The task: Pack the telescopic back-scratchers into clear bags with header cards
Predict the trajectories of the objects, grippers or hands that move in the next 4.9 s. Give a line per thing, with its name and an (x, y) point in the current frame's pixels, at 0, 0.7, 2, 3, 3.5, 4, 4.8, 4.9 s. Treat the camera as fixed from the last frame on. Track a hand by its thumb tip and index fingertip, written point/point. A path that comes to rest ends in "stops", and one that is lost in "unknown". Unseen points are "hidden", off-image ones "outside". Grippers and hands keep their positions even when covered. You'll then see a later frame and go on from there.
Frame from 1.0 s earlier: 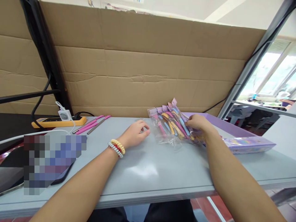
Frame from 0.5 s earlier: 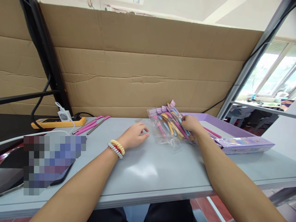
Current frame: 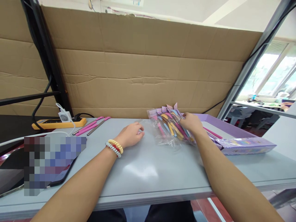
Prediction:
empty clear plastic bag: (164, 138) (159, 133) (154, 131) (157, 133) (156, 132) (155, 131) (160, 134) (160, 136)
left hand: (142, 132)/(143, 133) (126, 129)/(128, 131) (161, 135)/(161, 127) (148, 128)/(149, 130) (133, 131)/(133, 129) (131, 135)/(134, 132) (109, 126)/(102, 123) (108, 127)/(100, 123)
right hand: (182, 122)/(182, 118) (158, 126)/(156, 128) (168, 111)/(153, 107) (161, 113)/(152, 110) (156, 131)/(162, 130) (156, 135)/(160, 128) (160, 128)/(156, 126) (158, 130)/(153, 129)

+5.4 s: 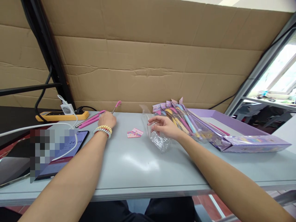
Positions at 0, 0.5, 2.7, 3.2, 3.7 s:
pink telescopic back-scratcher with metal shaft: (115, 109) (134, 106) (167, 126) (169, 119) (174, 117)
pink handle grip: (89, 123) (89, 123) hidden (133, 120) (139, 120)
empty clear plastic bag: (155, 131) (155, 139) stops
left hand: (112, 117)/(110, 117) (127, 110)/(125, 118) unknown
right hand: (151, 128)/(149, 123) (153, 127)/(154, 124) (152, 120)/(151, 128) (163, 110)/(153, 117) (164, 113)/(158, 117)

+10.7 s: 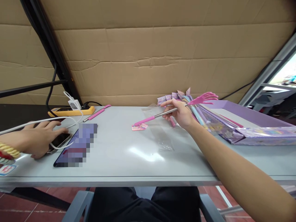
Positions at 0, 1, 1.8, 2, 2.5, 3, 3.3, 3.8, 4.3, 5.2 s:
pink telescopic back-scratcher with metal shaft: (181, 107) (178, 106) (177, 109) (177, 109) (180, 110) (178, 108) (179, 108) (177, 108) (164, 107) (171, 119)
pink handle grip: (144, 121) (141, 119) (149, 116) (148, 116) (149, 116) (150, 116) (149, 116) (147, 114) (142, 114) (146, 119)
left hand: (32, 149)/(66, 132) (124, 139)/(118, 136) (155, 115)/(145, 124) (154, 115)/(145, 124) (155, 115)/(148, 123) (156, 115)/(148, 123) (154, 115)/(148, 122) (152, 114)/(146, 119) (150, 112)/(140, 120) (154, 119)/(143, 125)
right hand: (171, 98)/(162, 107) (179, 92)/(164, 108) (170, 106)/(166, 111) (168, 107)/(165, 113) (163, 106)/(159, 114) (168, 100)/(160, 112) (167, 100)/(159, 113) (166, 103)/(163, 112) (156, 117)/(164, 121) (155, 120)/(159, 123)

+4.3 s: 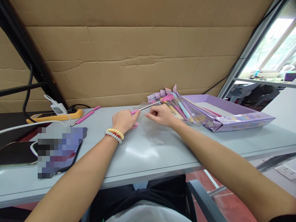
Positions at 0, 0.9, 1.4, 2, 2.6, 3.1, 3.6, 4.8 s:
pink telescopic back-scratcher with metal shaft: (154, 104) (161, 116) (161, 116) (163, 115) (149, 114) (148, 116) (148, 116) (145, 117)
pink handle grip: (133, 113) (137, 118) (138, 118) (141, 118) (131, 114) (130, 114) (129, 115) hidden
left hand: (140, 110)/(131, 119) (145, 117)/(135, 124) (140, 118)/(136, 123) (141, 117)/(135, 122) (136, 108)/(127, 119) (132, 111)/(128, 120) (125, 108)/(120, 116) (129, 114)/(126, 120)
right hand: (146, 115)/(155, 118) (146, 118)/(150, 121) (147, 118)/(152, 122) (143, 118)/(148, 120) (148, 115)/(153, 117) (144, 117)/(150, 119) (147, 116)/(153, 120) (145, 117)/(147, 122)

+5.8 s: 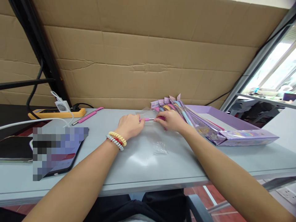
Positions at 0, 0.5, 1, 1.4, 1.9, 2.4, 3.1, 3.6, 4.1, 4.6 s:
pink telescopic back-scratcher with metal shaft: (156, 119) (155, 120) (155, 122) (155, 123) (153, 115) (156, 113) (140, 110) (136, 104) (146, 107) (152, 113)
pink handle grip: (144, 120) (142, 121) (143, 123) (143, 124) (137, 116) (140, 118) hidden hidden hidden hidden
empty clear plastic bag: (155, 135) (155, 135) (155, 135) (155, 135) (155, 135) (155, 135) (153, 133) (152, 122) (154, 114) (150, 119)
left hand: (143, 118)/(139, 124) (142, 119)/(138, 129) (142, 121)/(139, 130) (143, 122)/(138, 131) (136, 114)/(134, 121) (144, 117)/(139, 125) (132, 116)/(132, 118) (129, 111)/(130, 112) (142, 116)/(138, 118) (147, 119)/(145, 120)
right hand: (155, 119)/(158, 122) (153, 120)/(157, 122) (153, 123)/(156, 124) (153, 125)/(155, 125) (154, 116)/(154, 116) (153, 113)/(156, 122) (151, 140)/(155, 128) (152, 119)/(153, 117) (157, 116)/(157, 105) (152, 119)/(153, 115)

